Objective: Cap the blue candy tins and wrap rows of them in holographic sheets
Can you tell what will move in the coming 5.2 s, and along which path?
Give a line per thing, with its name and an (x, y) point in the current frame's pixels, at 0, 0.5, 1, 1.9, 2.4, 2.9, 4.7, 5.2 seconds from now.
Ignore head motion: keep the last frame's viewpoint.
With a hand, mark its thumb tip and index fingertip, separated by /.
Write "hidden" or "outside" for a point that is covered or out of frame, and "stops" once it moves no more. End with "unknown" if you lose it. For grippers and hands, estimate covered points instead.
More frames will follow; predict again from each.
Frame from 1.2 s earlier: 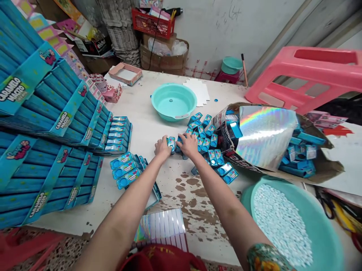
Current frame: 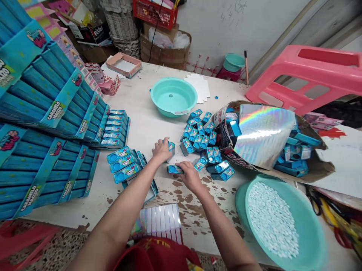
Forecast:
blue candy tin: (171, 148) (173, 158) (172, 154) (142, 189) (138, 191) (130, 183) (169, 178) (172, 174)
blue candy tin: (175, 169) (176, 171) (180, 168) (146, 199) (144, 200) (137, 191) (170, 190) (173, 185)
display tray of blue candy tins: (131, 171) (131, 171) (131, 171) (131, 171) (131, 174) (131, 172) (168, 163) (169, 161)
left hand: (170, 154)/(170, 140) (177, 181)/(176, 152) (177, 177)/(179, 152) (139, 202)/(141, 175) (130, 209)/(138, 182) (137, 216)/(145, 195) (146, 177)/(149, 176) (140, 221)/(140, 212)
right hand: (180, 173)/(176, 165) (172, 175)/(179, 159) (179, 181)/(184, 169) (154, 198)/(152, 182) (153, 200)/(151, 183) (152, 202)/(149, 188) (182, 174)/(176, 172) (144, 221)/(145, 213)

